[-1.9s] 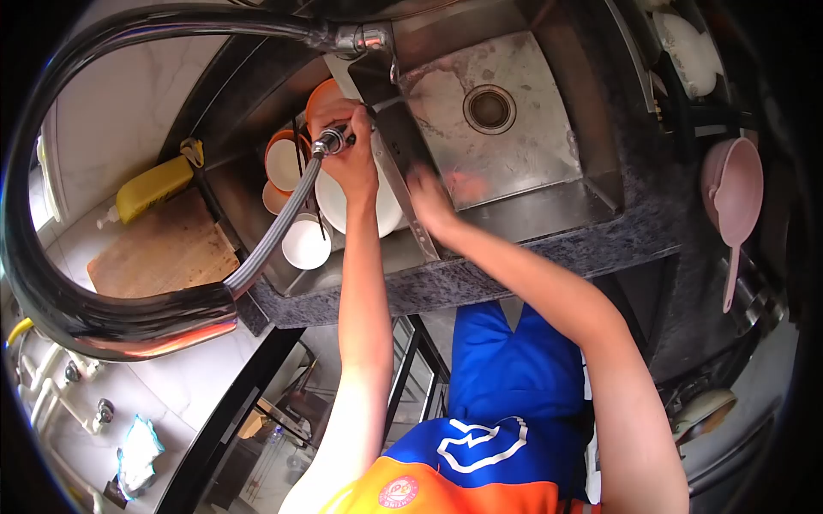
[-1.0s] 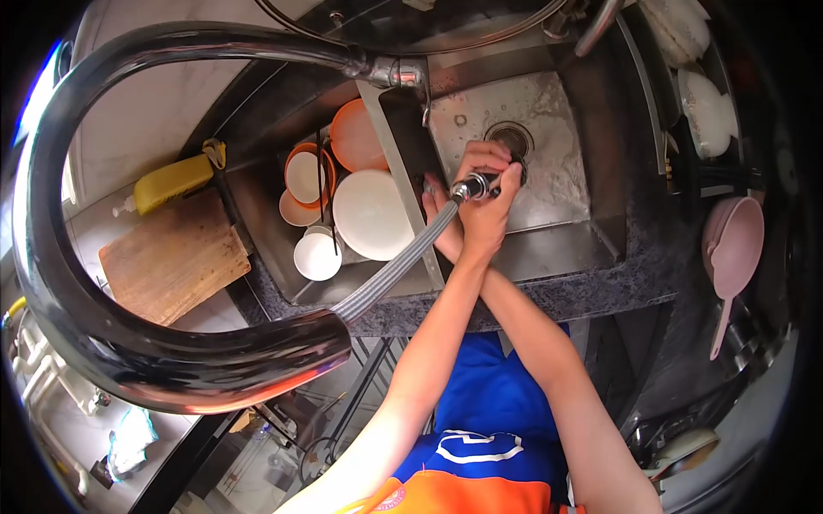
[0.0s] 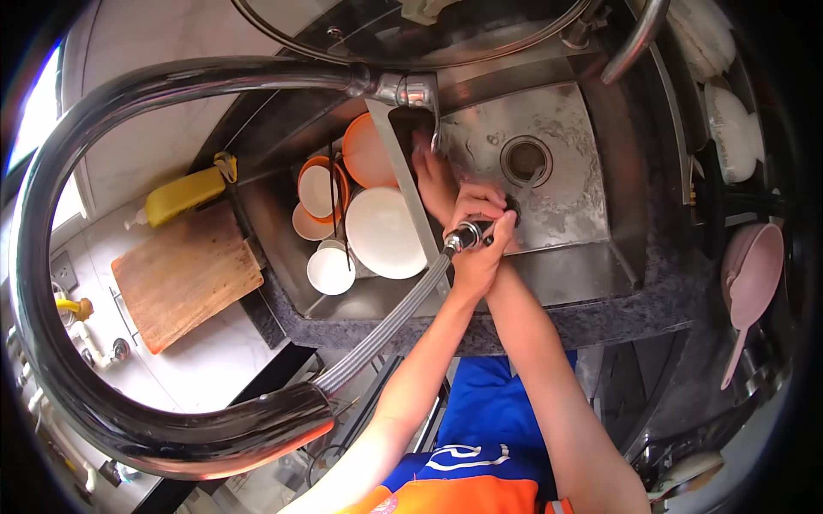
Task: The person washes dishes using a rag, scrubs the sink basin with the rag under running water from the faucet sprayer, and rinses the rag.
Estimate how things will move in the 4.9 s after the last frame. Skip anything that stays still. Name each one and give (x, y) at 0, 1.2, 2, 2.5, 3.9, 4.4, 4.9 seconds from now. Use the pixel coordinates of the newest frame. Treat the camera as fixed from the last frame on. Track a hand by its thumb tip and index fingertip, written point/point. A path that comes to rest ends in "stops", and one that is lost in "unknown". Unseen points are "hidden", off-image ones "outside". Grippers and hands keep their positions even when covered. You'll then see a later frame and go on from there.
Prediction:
chrome pull-out faucet sprayer: (472, 233) (488, 233) (498, 226) (461, 189) (420, 250) (435, 242) (453, 233)
white-grey dish rag: hidden (413, 126) (481, 90) hidden (459, 101) (527, 81) (561, 80)
left hand: (515, 217)/(501, 217) (528, 222)/(516, 220) (539, 202)/(526, 199) (502, 174)/(489, 170) (456, 236)/(445, 235) (470, 226)/(458, 225) (490, 212)/(478, 214)
right hand: (414, 155)/(416, 135) (404, 136)/(407, 132) (555, 202)/(541, 190) (469, 169)/(463, 165) (475, 70)/(454, 61) (542, 64)/(530, 52) (585, 65)/(573, 51)

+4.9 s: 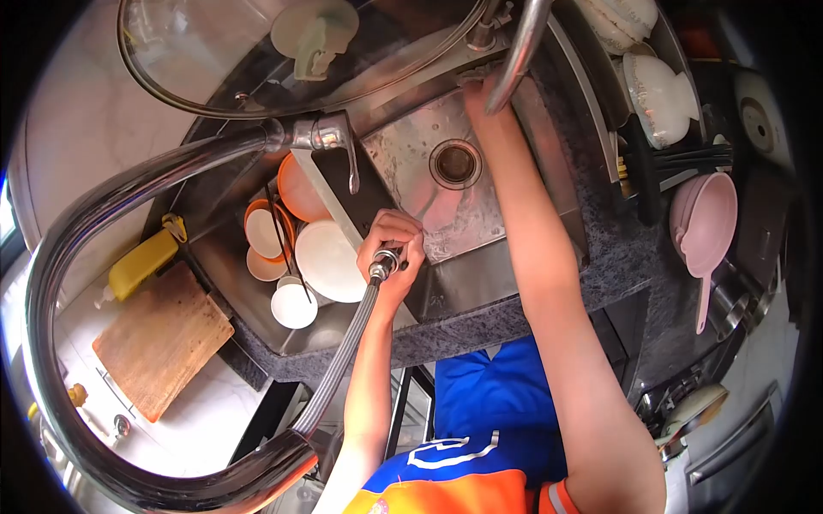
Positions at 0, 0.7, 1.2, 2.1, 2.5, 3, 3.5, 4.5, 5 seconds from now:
chrome pull-out faucet sprayer: (387, 262) (383, 262) (399, 246) (392, 263) (387, 258) (393, 269) (366, 275) (319, 287) (326, 264)
white-grey dish rag: (476, 78) (483, 87) (489, 77) (404, 108) (397, 119) (499, 74) (533, 158) (463, 135) (402, 159)
left hand: (418, 234)/(407, 240) (412, 235)/(403, 240) (434, 217)/(422, 221) (428, 232)/(417, 238) (423, 230)/(412, 235) (416, 251)/(405, 255) (391, 260)/(380, 265) (334, 257)/(329, 263) (345, 228)/(337, 236)
right hand: (498, 59)/(485, 47) (493, 59)/(488, 48) (508, 57)/(498, 46) (418, 85)/(406, 75) (414, 101)/(406, 99) (501, 112)/(501, 106) (537, 179)/(534, 166) (477, 145)/(462, 125) (419, 161)/(401, 146)

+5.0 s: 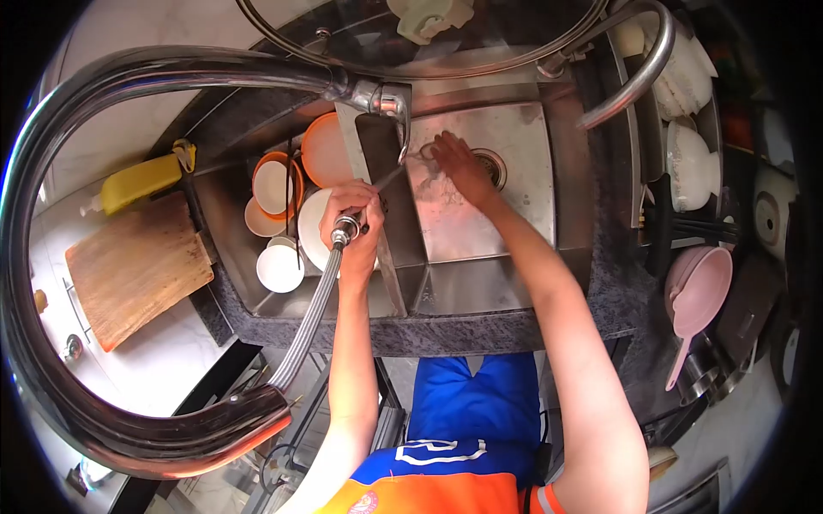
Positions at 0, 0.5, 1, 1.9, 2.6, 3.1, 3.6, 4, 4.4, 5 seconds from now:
chrome pull-out faucet sprayer: (347, 227) (322, 219) (325, 221) (450, 196) (465, 199) (451, 189) (407, 219) (402, 232) (402, 248) (400, 266)
white-grey dish rag: (435, 153) (432, 217) (423, 197) hidden (426, 195) (459, 230) (474, 246) (521, 200) (530, 220) (521, 127)
left hand: (377, 198)/(368, 203) (345, 192)/(338, 195) (351, 195)/(344, 199) (496, 176)/(478, 173) (511, 177)/(497, 177) (484, 168)/(473, 167) (431, 198)/(425, 201) (426, 216)/(418, 219) (426, 229)/(420, 232) (427, 243)/(421, 247)
right hand: (450, 160)/(437, 141) (441, 222)/(427, 209) (433, 209)/(421, 197) (468, 187)/(456, 173) (521, 173)/(512, 166) (459, 231)/(449, 220) (488, 253)/(468, 241) (523, 220)/(522, 195) (534, 234)/(536, 209) (514, 144)/(531, 118)

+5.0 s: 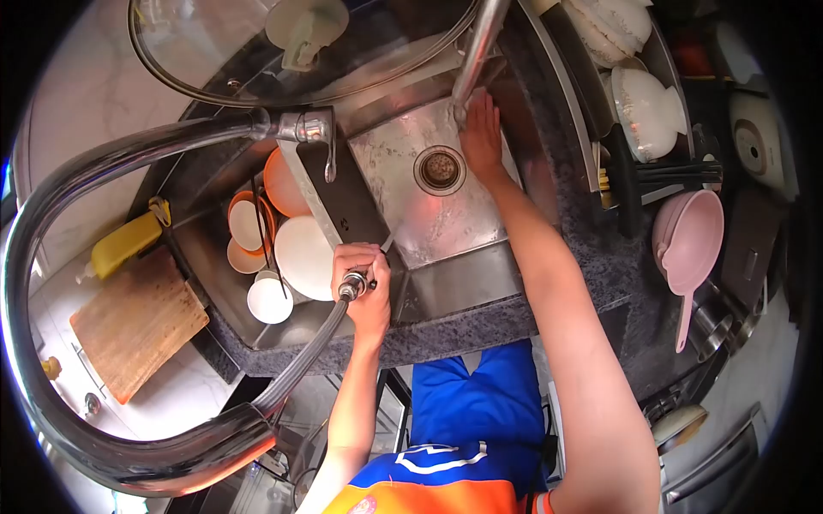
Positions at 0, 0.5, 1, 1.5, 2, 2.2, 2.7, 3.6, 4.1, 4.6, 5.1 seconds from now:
chrome pull-out faucet sprayer: (356, 281) (354, 282) (369, 310) (371, 311) (358, 292) (363, 290) (370, 282) (304, 379) (369, 357) (369, 357) (357, 327)
white-grey dish rag: (468, 114) (463, 108) (372, 150) (369, 153) (443, 199) (453, 169) (486, 218) (497, 300) (383, 359) (336, 362) (475, 341)
left hand: (379, 255)/(373, 259) (380, 255)/(374, 260) (398, 285)/(388, 290) (397, 289)/(389, 295) (387, 268)/(378, 274) (392, 266)/(382, 272) (403, 260)/(391, 269) (327, 366)/(331, 375) (367, 355)/(341, 324) (315, 355)/(298, 333) (375, 384)/(351, 373)
right hand: (465, 133)/(475, 103) (461, 121)/(472, 97) (378, 164)/(365, 146) (379, 170)/(362, 157) (453, 202)/(433, 189) (467, 184)/(454, 160) (493, 217)/(488, 216) (506, 281)/(487, 276) (395, 359)/(395, 334) (335, 365)/(334, 340) (482, 347)/(480, 312)

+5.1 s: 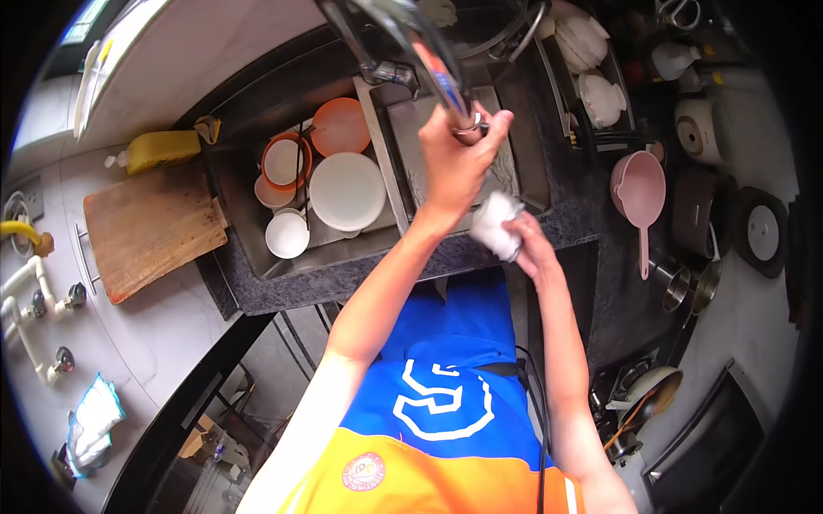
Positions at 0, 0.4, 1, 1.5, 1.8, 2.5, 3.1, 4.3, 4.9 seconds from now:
chrome pull-out faucet sprayer: (471, 127) (436, 159) (404, 205) (467, 191) (495, 181) (502, 133) (502, 95) (467, 75) (445, 102)
white-grey dish rag: (496, 224) (521, 162) (501, 160) (523, 145) (523, 133) (546, 82) (565, 92) (544, 162) (540, 166)
left hand: (500, 119)/(486, 121) (473, 148)/(459, 152) (433, 202)/(421, 202) (494, 187)/(484, 186) (520, 174)/(510, 174) (520, 125)/(509, 124) (502, 81)/(492, 82) (485, 56)/(476, 61) (470, 81)/(462, 84)
right hand: (503, 222)/(498, 206) (520, 165)/(524, 151) (502, 167)/(501, 153) (524, 153)/(522, 138) (523, 133)/(526, 122) (548, 79)/(550, 76) (570, 92)/(573, 86) (548, 164)/(553, 154) (542, 170)/(547, 159)

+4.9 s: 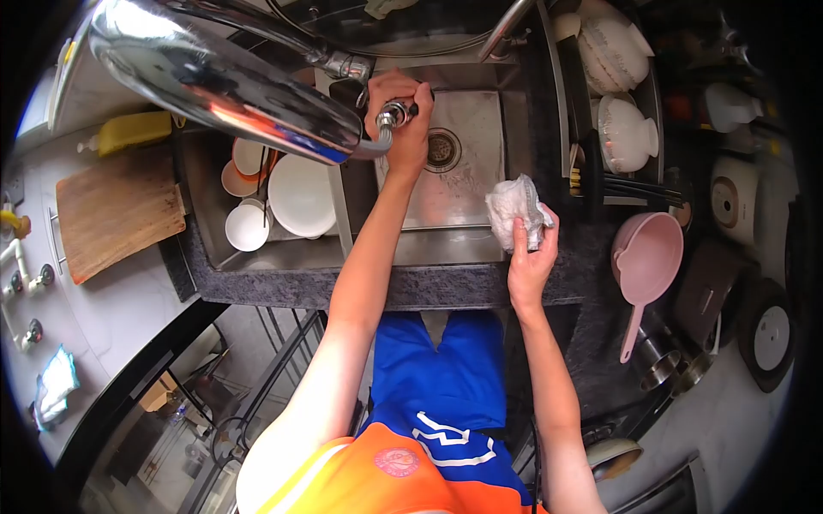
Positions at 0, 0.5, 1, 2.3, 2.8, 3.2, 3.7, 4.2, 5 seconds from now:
chrome pull-out faucet sprayer: (397, 112) (465, 155) (430, 147) (344, 188) (330, 239) (330, 252) (331, 229) (321, 164) (355, 228)
white-grey dish rag: (517, 213) (506, 220) (503, 209) (487, 211) (491, 215) (490, 217) (496, 218) stops
left hand: (430, 86)/(416, 90) (494, 130)/(481, 134) (459, 121)/(446, 127) (365, 154)/(358, 161) (357, 218)/(347, 223) (360, 241)/(348, 242) (363, 217)/(351, 219) (347, 149)/(339, 149) (393, 228)/(379, 228)
right hand: (517, 219)/(530, 205) (506, 229)/(517, 214) (503, 218)/(514, 203) (486, 221)/(498, 205) (493, 224)/(505, 210) (491, 226)/(503, 211) (497, 226)/(508, 211) stops

